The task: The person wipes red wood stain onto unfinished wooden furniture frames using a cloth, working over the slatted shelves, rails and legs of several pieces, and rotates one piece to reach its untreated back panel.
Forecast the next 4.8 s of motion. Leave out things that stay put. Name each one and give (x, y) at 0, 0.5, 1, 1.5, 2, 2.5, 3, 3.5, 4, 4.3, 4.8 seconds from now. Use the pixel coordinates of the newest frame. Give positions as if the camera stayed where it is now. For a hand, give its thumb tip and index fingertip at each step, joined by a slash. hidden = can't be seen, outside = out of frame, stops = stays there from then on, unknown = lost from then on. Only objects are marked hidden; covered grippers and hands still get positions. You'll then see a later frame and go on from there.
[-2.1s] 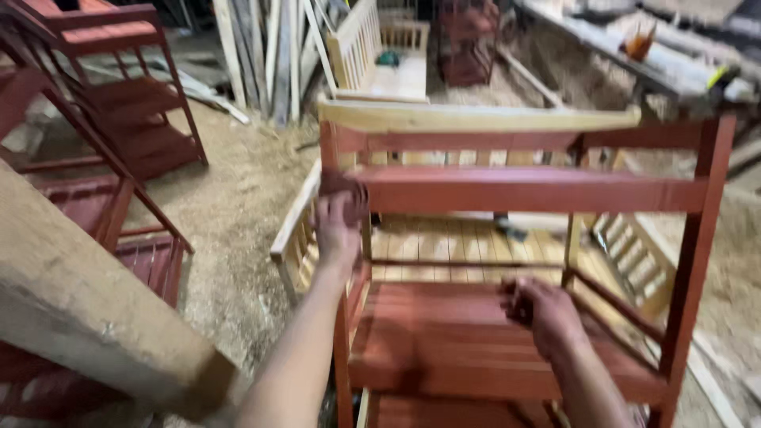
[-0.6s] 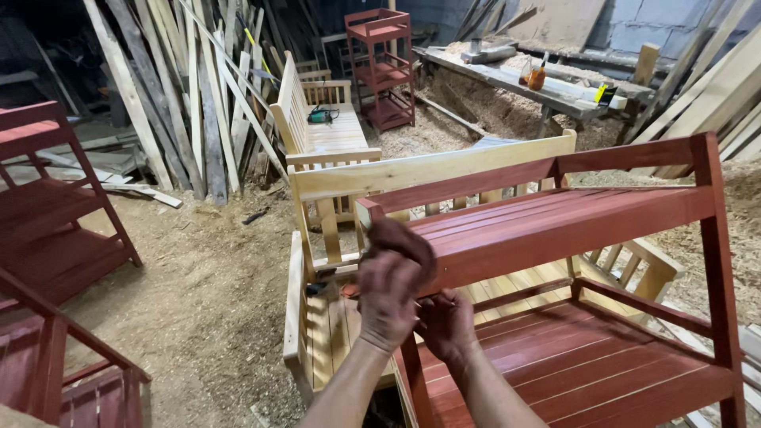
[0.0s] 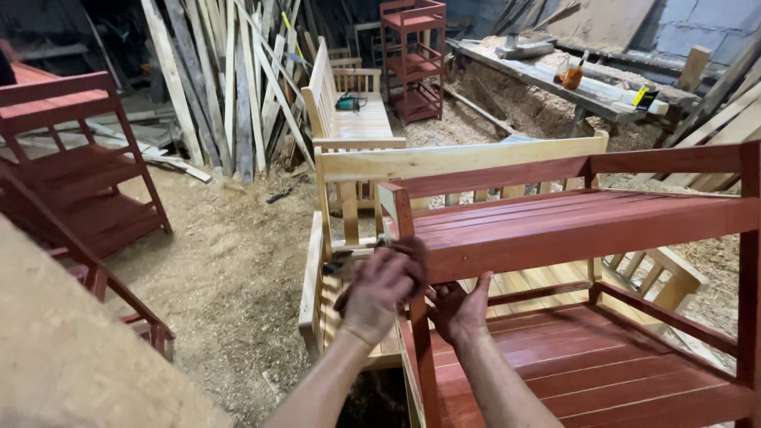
red-stained wiping cloth: (395, 264) (393, 252) (423, 313) outside outside outside outside outside outside outside (729, 256)
partly stained wooden shelf rack: (571, 309) (594, 338) (629, 403) outside outside outside outside outside outside outside outside
left hand: (404, 287)/(412, 282) (412, 257)/(379, 237) (437, 326)/(413, 295) outside/(469, 392) outside outside outside outside outside outside (752, 265)/outside
right hand: (492, 272)/(436, 266) (508, 298)/(450, 295) (537, 366)/(471, 371) outside/(524, 422) outside outside outside outside outside outside outside

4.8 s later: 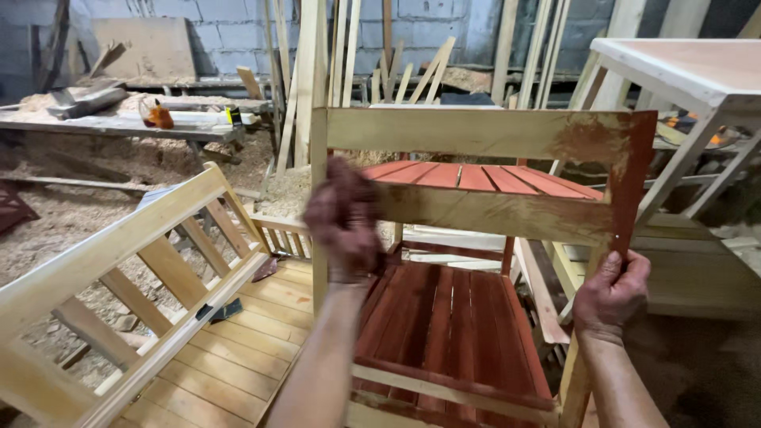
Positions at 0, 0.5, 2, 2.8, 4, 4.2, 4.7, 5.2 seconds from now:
red-stained wiping cloth: (342, 202) (317, 261) (359, 328) (341, 279) (288, 265) (280, 262) (307, 277) (299, 335)
partly stained wooden shelf rack: (470, 285) (469, 278) (509, 299) (478, 270) (446, 268) (435, 268) (465, 284) (468, 297)
left hand: (356, 200)/(357, 188) (295, 232)/(308, 235) (324, 292)/(322, 285) (321, 249)/(319, 243) (263, 244)/(257, 243) (257, 232)/(257, 228) (290, 251)/(285, 246) (269, 301)/(257, 297)
right hand: (614, 250)/(616, 256) (605, 252)/(614, 261) (643, 235)/(647, 233) (580, 184)/(596, 176) (543, 183)/(557, 170) (541, 195)/(558, 182) (596, 218)/(612, 208) (583, 205)/(598, 193)

